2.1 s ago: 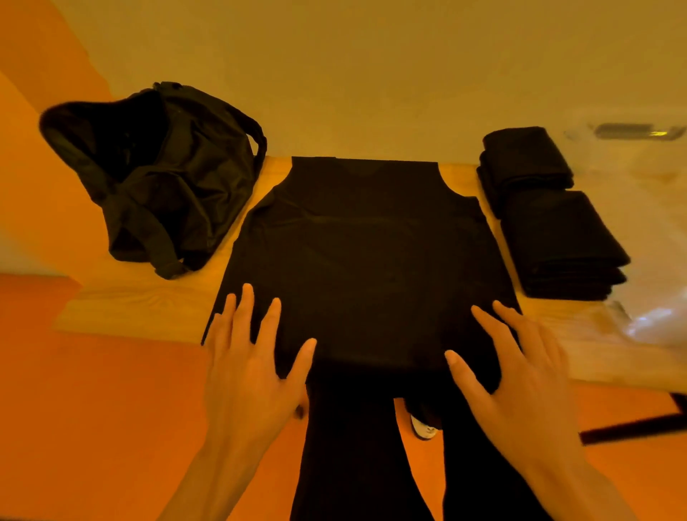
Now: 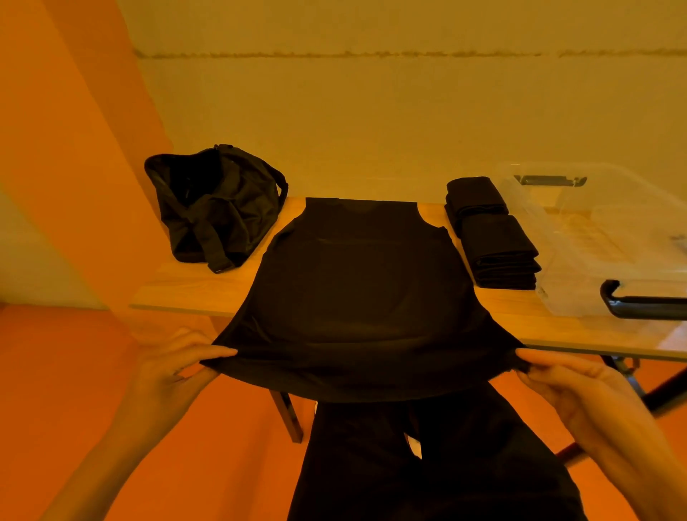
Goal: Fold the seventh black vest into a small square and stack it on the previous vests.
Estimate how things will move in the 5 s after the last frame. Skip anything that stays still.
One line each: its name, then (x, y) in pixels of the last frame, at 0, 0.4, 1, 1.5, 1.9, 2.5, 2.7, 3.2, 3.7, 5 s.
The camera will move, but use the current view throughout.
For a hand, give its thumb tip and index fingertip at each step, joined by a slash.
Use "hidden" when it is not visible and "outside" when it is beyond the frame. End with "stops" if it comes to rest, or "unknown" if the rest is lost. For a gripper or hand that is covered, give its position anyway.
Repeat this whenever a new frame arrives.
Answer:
black sleeveless vest: hidden hidden (368, 270) (363, 236) (365, 246) (360, 245) (362, 256) (365, 268) (355, 276) (357, 271)

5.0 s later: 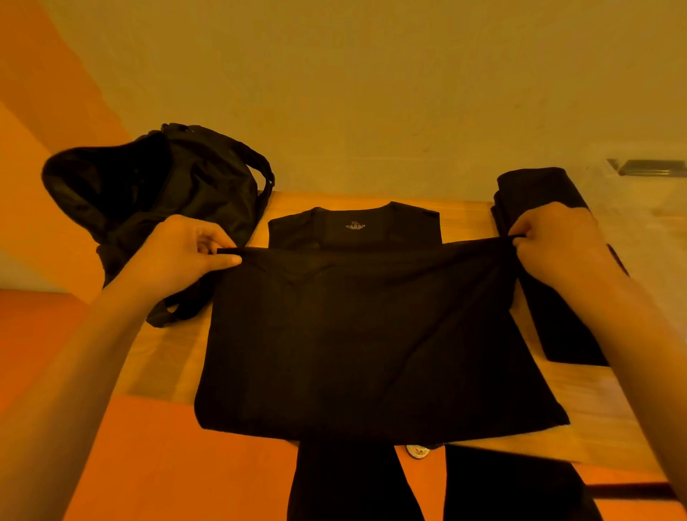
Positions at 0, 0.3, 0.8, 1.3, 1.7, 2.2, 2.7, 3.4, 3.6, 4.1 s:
black sleeveless vest: (367, 328) (372, 322) (366, 323) (366, 330) (366, 330) (366, 330) (366, 330) (377, 339) (375, 334) (372, 329)
left hand: (240, 258)/(238, 252) (240, 234)/(232, 230) (244, 245)/(241, 246) (344, 302)/(312, 267) (345, 334)/(312, 284) (307, 357)/(267, 310) (300, 350)/(266, 307) (312, 218)/(310, 214) (311, 207)/(309, 207) (322, 204)/(316, 209)
right hand: (525, 237)/(513, 237) (531, 217)/(523, 215) (494, 233)/(497, 229) (384, 295)/(400, 259) (407, 317)/(431, 277) (255, 277)/(246, 250) (262, 260)/(257, 232) (429, 220)/(441, 219) (432, 215)/(439, 217) (418, 211)/(428, 213)

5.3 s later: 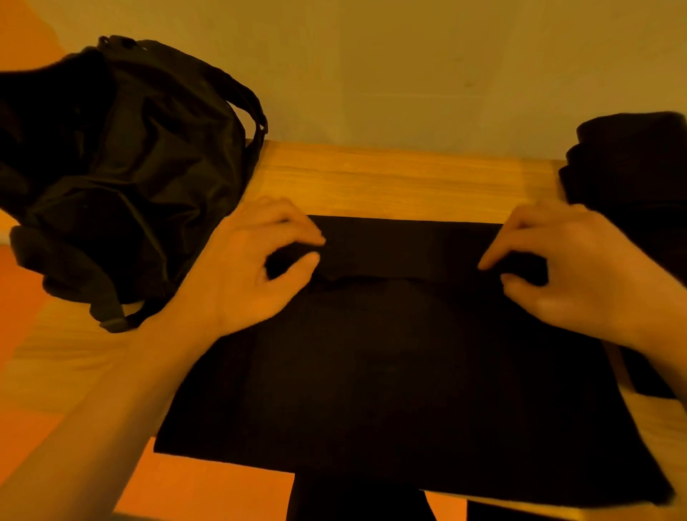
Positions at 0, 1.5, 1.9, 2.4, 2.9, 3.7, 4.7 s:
left hand: (320, 246)/(326, 232) (379, 255)/(363, 205) (367, 247)/(339, 196) (505, 268)/(526, 221) (578, 304)/(583, 242) (247, 415)/(219, 348) (380, 280)/(330, 224)
right hand: (492, 279)/(471, 266) (384, 236)/(387, 195) (440, 230)/(453, 190) (516, 363)/(529, 313) (541, 475)/(547, 414) (254, 254)/(261, 213) (455, 330)/(448, 261)

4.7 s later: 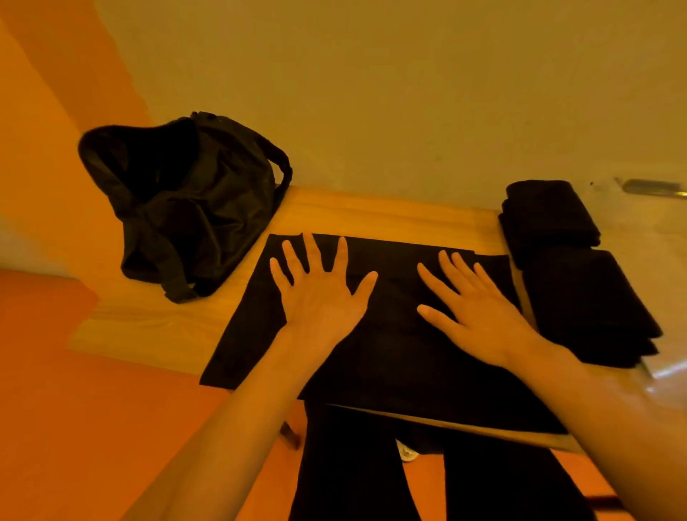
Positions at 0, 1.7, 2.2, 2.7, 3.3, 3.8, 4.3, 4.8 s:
black sleeveless vest: (384, 328) (382, 350) (383, 334) (386, 292) (387, 283) (387, 283) (387, 283) (380, 289)
left hand: (371, 272)/(337, 236) (198, 396)/(207, 378) (202, 297)/(209, 288) (250, 237)/(252, 228) (263, 231)/(260, 222) (327, 276)/(306, 240) (328, 277)/(301, 240) (338, 266)/(304, 234)
right hand: (422, 305)/(418, 264) (575, 477)/(553, 432) (579, 334)/(568, 319) (530, 263)/(527, 260) (516, 260)/(515, 253) (423, 290)/(441, 255) (437, 283)/(459, 251) (419, 282)/(436, 243)

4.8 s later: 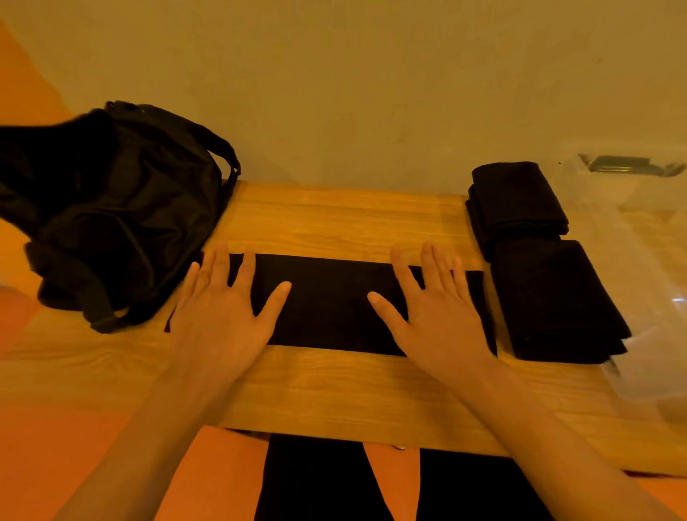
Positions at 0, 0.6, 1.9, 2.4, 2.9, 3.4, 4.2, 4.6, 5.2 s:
black sleeveless vest: (333, 304) (353, 302) (363, 298) (366, 295) (375, 289) (373, 293) (373, 293) (370, 286) (374, 291)
left hand: (286, 280)/(249, 242) (322, 262)/(294, 219) (363, 239)/(343, 197) (389, 250)/(370, 202) (397, 223)/(384, 184) (346, 188)/(348, 185) (363, 184)/(363, 181) (353, 182)/(352, 181) (382, 202)/(384, 185)
right hand: (376, 293)/(396, 243) (395, 316)/(417, 272) (338, 392)/(342, 304) (346, 431)/(329, 323) (318, 413)/(329, 310) (318, 402)/(331, 326) (319, 408)/(331, 320) (327, 361)/(325, 297) (329, 367)/(324, 302)

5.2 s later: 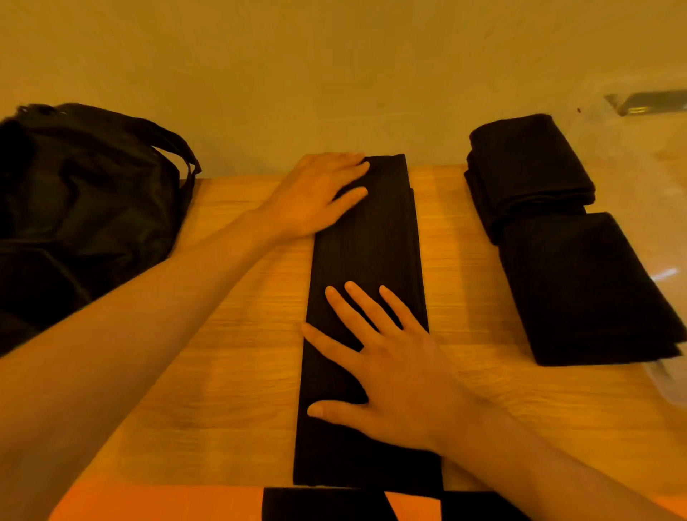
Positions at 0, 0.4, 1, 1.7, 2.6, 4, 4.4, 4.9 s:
black sleeveless vest: (367, 285) (367, 285) (366, 308) (364, 340) (356, 309) (369, 301) (368, 303) (365, 295)
left hand: (362, 185)/(364, 164) (365, 269)/(367, 229) (311, 479)/(334, 461) (308, 408)/(310, 403) (300, 302)/(291, 295) (335, 200)/(328, 188) (333, 198)/(331, 184) (330, 182)/(326, 176)
right hand: (309, 404)/(300, 320) (362, 461)/(345, 362) (437, 506)/(407, 471) (452, 425)/(441, 434) (414, 306)/(424, 305) (369, 193)/(391, 190) (371, 181)/(391, 181) (383, 176)/(392, 175)

